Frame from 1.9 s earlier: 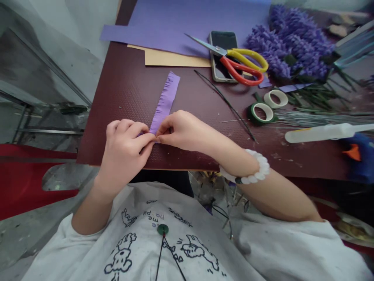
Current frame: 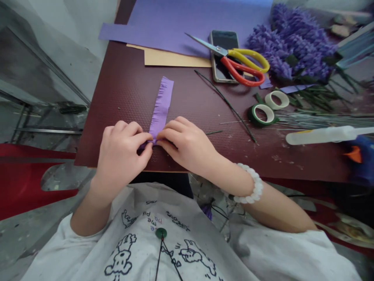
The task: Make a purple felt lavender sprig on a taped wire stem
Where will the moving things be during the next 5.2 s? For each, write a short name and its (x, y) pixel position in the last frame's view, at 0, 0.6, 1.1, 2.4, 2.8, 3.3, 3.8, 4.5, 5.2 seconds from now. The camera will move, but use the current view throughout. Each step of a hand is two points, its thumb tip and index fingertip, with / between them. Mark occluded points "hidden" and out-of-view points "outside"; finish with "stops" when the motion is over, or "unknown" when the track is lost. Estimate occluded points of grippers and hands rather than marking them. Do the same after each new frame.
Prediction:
purple felt lavender sprig on green wire stem: (154, 140) (150, 137) (155, 132) (152, 134) (151, 132) (148, 128) (151, 107) (143, 142) (150, 155)
left hand: (150, 142)/(151, 141) (150, 146)/(152, 132) (153, 136)/(153, 136) (146, 134)/(150, 131) (145, 130)/(148, 130) (126, 141)/(135, 126) (135, 133)/(121, 120) (145, 164)/(131, 167) (145, 163)/(149, 153)
right hand: (158, 140)/(159, 143) (158, 136)/(157, 141) (158, 140)/(159, 144) (159, 134)/(159, 136) (158, 135)/(158, 136) (161, 131)/(163, 134) (172, 122)/(178, 130) (166, 140)/(161, 144) (155, 154)/(157, 156)

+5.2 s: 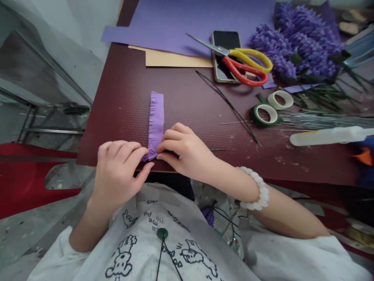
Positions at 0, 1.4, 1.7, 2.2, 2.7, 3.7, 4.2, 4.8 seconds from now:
purple felt lavender sprig on green wire stem: (150, 155) (154, 154) (157, 147) (154, 136) (151, 148) (156, 151) (162, 197) (168, 189)
left hand: (145, 163)/(149, 153) (140, 158)/(148, 153) (143, 156)/(152, 152) (150, 157)/(157, 152) (144, 153)/(146, 157) (147, 160)/(153, 157) unknown
right hand: (155, 154)/(157, 156) (163, 167)/(174, 153) (182, 145)/(187, 132) (163, 133)/(159, 116) (157, 149)/(158, 135) (162, 153)/(155, 154) (167, 223)/(156, 220) (183, 201)/(168, 200)

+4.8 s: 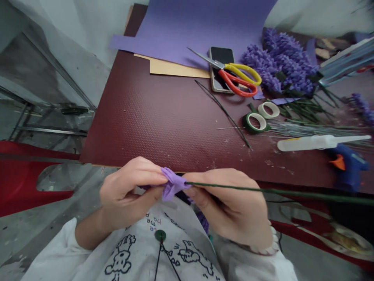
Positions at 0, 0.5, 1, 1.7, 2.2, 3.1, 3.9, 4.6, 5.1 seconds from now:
purple felt lavender sprig on green wire stem: (172, 183) (176, 186) (166, 164) (170, 173) (172, 182) (173, 177) (176, 190) (168, 164) (171, 180)
left hand: (167, 189)/(170, 184) (172, 189)/(176, 192) (173, 174)/(166, 160) (169, 183)/(178, 170) (168, 183)/(178, 192) (169, 184)/(178, 201) (173, 189)/(175, 204) (164, 171)/(166, 154) (167, 179)/(177, 186)
right hand: (185, 194)/(173, 193) (183, 187)/(176, 180) (171, 161)/(174, 162) (174, 171)/(180, 173) (179, 180)/(169, 173) (180, 169)/(177, 168) (181, 191)/(174, 182) (179, 163)/(177, 163) (177, 172)/(170, 165)

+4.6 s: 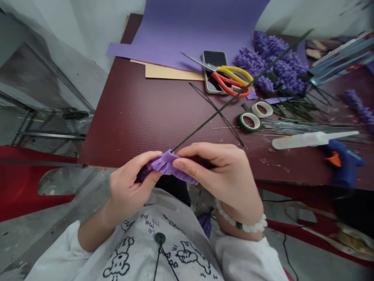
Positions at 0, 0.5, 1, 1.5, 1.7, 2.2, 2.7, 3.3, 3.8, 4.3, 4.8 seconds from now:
purple felt lavender sprig on green wire stem: (162, 164) (163, 178) (159, 158) (166, 181) (162, 177) (165, 175) (163, 160) (162, 168) (157, 179) (124, 137) (92, 111)
left hand: (159, 171)/(160, 154) (159, 178)/(169, 184) (167, 170)/(160, 152) (163, 182)/(173, 196) (162, 170)/(174, 184) (158, 179)/(165, 195) (165, 177)/(165, 154) (167, 175)/(167, 178) (155, 162)/(171, 190) (175, 164)/(164, 133) (138, 135)/(149, 132)
right hand: (171, 162)/(170, 162) (169, 171)/(162, 164) (166, 150)/(169, 155) (174, 181)/(166, 173) (170, 163)/(170, 164) (177, 172)/(162, 157) (169, 151)/(168, 150) (170, 161)/(164, 152) (174, 162)/(172, 160) (167, 139)/(164, 144) (151, 159)/(143, 154)

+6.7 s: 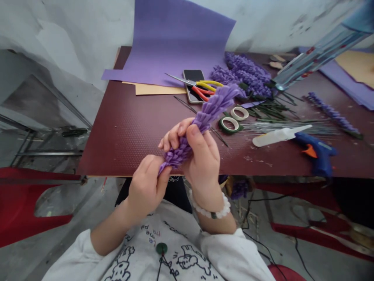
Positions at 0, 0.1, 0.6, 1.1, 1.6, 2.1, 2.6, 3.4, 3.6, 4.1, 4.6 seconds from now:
purple felt lavender sprig on green wire stem: (198, 127) (193, 128) (183, 138) (182, 137) (175, 144) (166, 147) (167, 151) (168, 155) (171, 155) (174, 153) (193, 155)
left hand: (167, 169)/(172, 170) (168, 169)/(170, 179) (162, 168)/(170, 189) (165, 179)/(173, 197) (163, 188)/(169, 212) (164, 182)/(162, 196) (162, 186)/(166, 202) (163, 194)/(173, 205) (167, 190)/(172, 200) (169, 196)/(164, 175) (159, 189)/(159, 190)
right hand: (189, 126)/(180, 138) (182, 128)/(179, 142) (185, 133)/(176, 149) (181, 135)/(175, 149) (174, 142)/(168, 159) (156, 164)/(164, 169) unknown

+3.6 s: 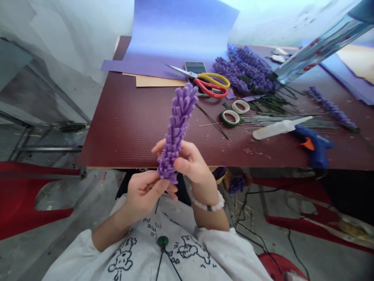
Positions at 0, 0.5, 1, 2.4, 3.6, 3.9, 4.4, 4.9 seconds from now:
purple felt lavender sprig on green wire stem: (173, 144) (175, 143) (194, 145) (183, 134) (174, 135) (166, 139) (157, 125) (175, 97)
left hand: (169, 179)/(173, 189) (170, 185)/(165, 166) (160, 179)/(160, 179) (161, 165)/(158, 165) (161, 169)/(167, 171) (163, 175)/(174, 182) (163, 156)/(168, 161) (176, 131)/(181, 131)
right hand: (169, 161)/(158, 156) (165, 163)/(166, 162) (165, 160)/(167, 161) (168, 152)/(164, 152) (164, 149)/(158, 150) (166, 150)/(157, 159) (172, 148)/(163, 133) (168, 113)/(170, 113)

